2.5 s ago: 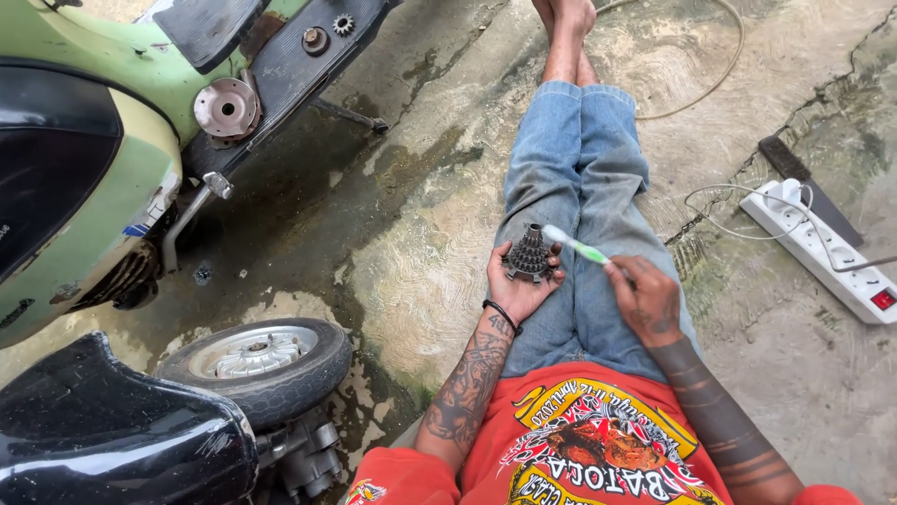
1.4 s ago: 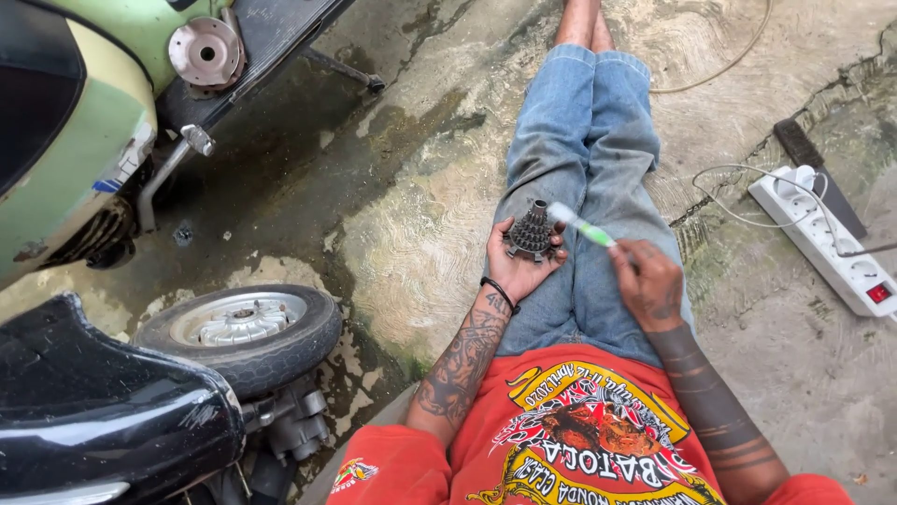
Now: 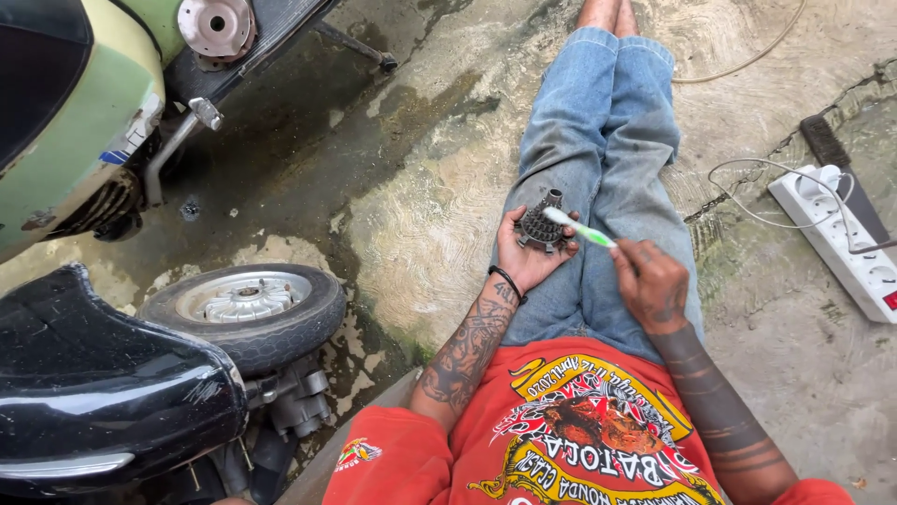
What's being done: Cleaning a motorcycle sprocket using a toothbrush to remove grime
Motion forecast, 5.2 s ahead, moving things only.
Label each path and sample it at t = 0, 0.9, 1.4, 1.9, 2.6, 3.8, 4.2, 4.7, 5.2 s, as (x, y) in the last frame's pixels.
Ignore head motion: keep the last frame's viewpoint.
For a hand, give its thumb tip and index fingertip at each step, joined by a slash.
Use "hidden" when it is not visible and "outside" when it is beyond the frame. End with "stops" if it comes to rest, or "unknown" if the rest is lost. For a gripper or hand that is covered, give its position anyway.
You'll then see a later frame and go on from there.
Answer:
green and white toothbrush: (593, 236) (602, 232) (604, 230) (603, 234) (589, 247) (588, 251) (611, 230) (583, 254) (604, 237)
left hand: (521, 205)/(555, 205) (521, 204)/(557, 204) (520, 205)/(556, 204) (521, 204)/(558, 204) (524, 202)/(564, 196) (503, 199)/(554, 191) (514, 201)/(555, 196) (527, 203)/(567, 196) (524, 203)/(554, 195)

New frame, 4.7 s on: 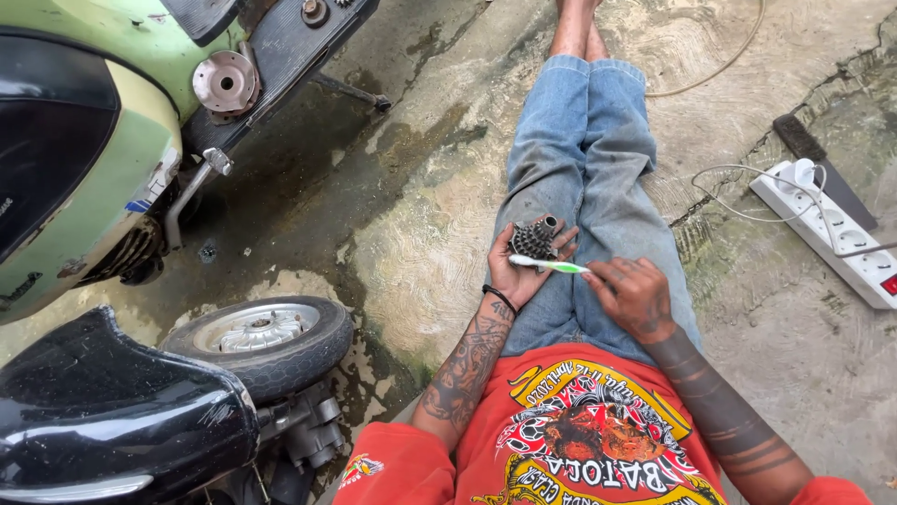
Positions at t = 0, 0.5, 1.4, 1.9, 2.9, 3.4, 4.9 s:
green and white toothbrush: (563, 267) (581, 249) (579, 251) (587, 246) (586, 244) (584, 244) (570, 258)
right hand: (585, 272)/(588, 267) (598, 261)/(601, 257) (599, 264)/(601, 259) (603, 259)/(604, 256) (601, 255)/(604, 252) (600, 254)/(605, 250) (591, 269)/(595, 267)

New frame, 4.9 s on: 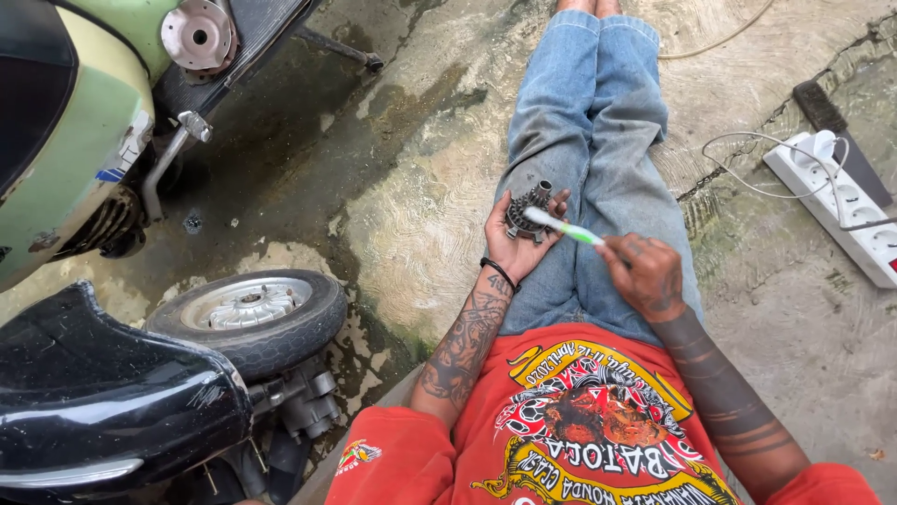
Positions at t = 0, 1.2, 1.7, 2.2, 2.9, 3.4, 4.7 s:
green and white toothbrush: (579, 234) (585, 228) (595, 220) (589, 220) (603, 212) (587, 223) (580, 235)
right hand: (601, 246)/(605, 244) (603, 242)/(609, 241) (607, 242)/(614, 238) (603, 240)/(610, 234) (616, 232)/(617, 225) (603, 241)/(604, 231) (597, 250)/(599, 242)

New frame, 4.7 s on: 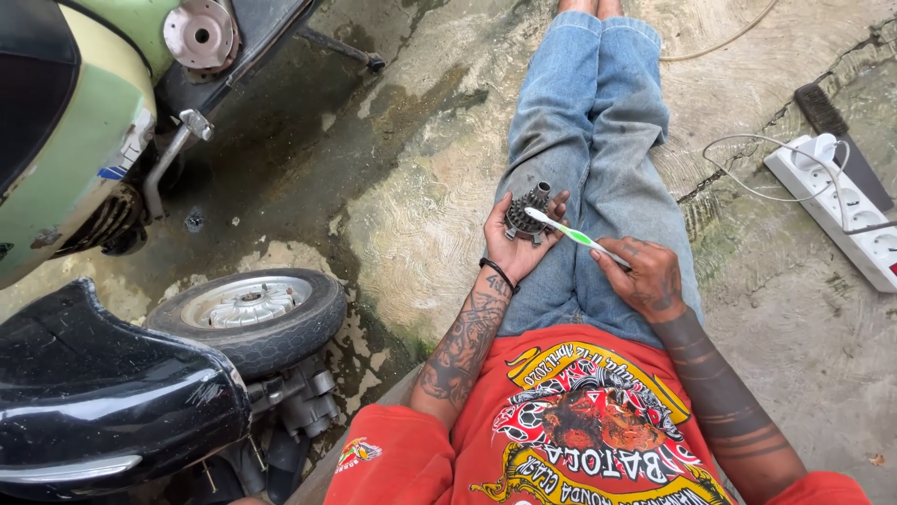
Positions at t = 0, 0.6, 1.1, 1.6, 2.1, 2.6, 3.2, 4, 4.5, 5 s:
green and white toothbrush: (577, 237) (580, 229) (568, 241) (562, 248) (561, 249) (564, 244) (560, 252) (562, 250) (580, 232) (583, 227)
right hand: (594, 252)/(596, 244) (599, 246)/(598, 237) (588, 257)/(592, 248) (584, 261)/(586, 253) (582, 262)/(584, 253) (585, 258)/(589, 251) (582, 265)/(582, 257) (585, 264)/(587, 255) (600, 251)/(603, 241) (600, 244)/(601, 235)

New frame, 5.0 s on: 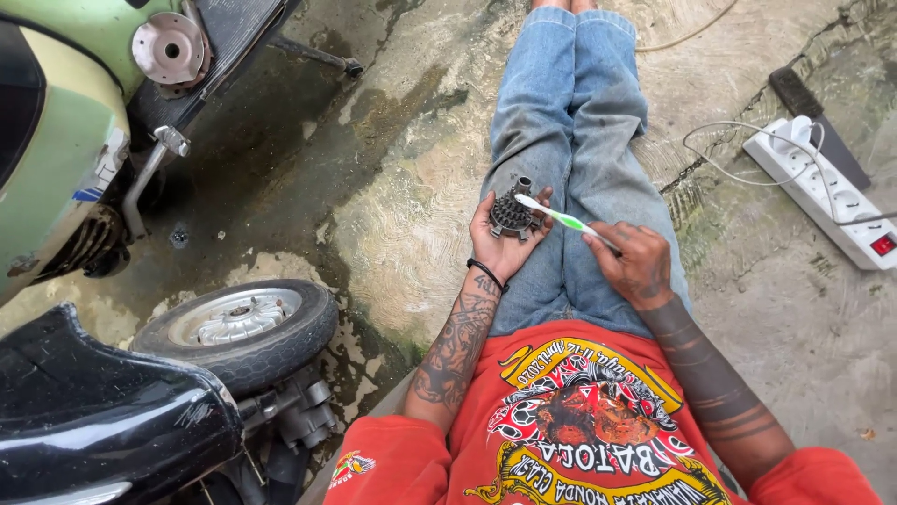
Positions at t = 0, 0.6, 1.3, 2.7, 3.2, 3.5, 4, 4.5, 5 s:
green and white toothbrush: (569, 222) (556, 236) (584, 211) (597, 210) (600, 212) (599, 213) (602, 212) (596, 217) (595, 217)
right hand: (587, 238)/(587, 229) (578, 249)/(579, 242) (598, 229)/(600, 220) (618, 230)/(614, 232) (616, 229)/(615, 230) (615, 231)/(614, 231) (616, 231)/(616, 228) (612, 234)/(611, 233) (611, 236)/(611, 235)

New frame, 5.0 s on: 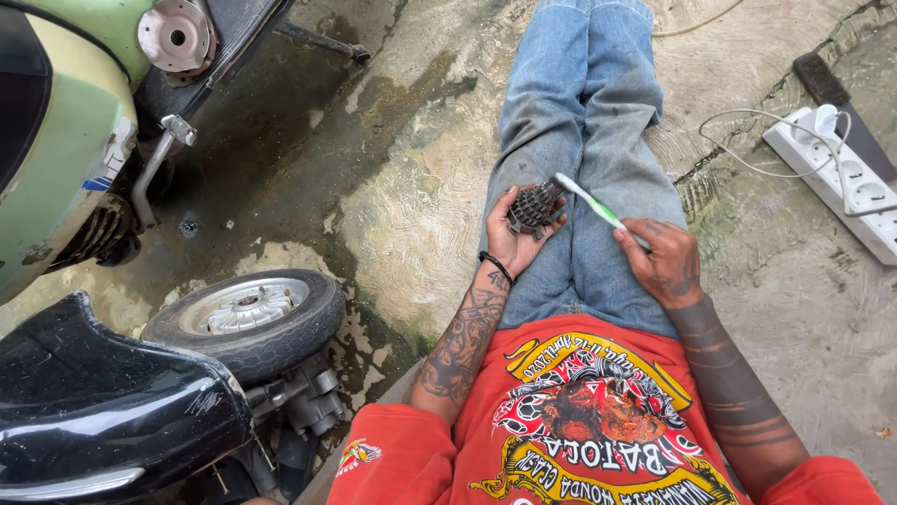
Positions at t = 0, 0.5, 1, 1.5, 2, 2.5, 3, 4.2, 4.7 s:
green and white toothbrush: (603, 210) (607, 208) (614, 203) (613, 201) (614, 201) (617, 204) (603, 211) (583, 225) (572, 220)
right hand: (619, 229)/(619, 229) (623, 226)/(622, 228) (629, 223)/(629, 225) (629, 219)/(626, 218) (628, 221)/(624, 216) (630, 223)/(630, 217) (616, 227)/(620, 220) (601, 241)/(605, 238) (596, 236)/(598, 224)

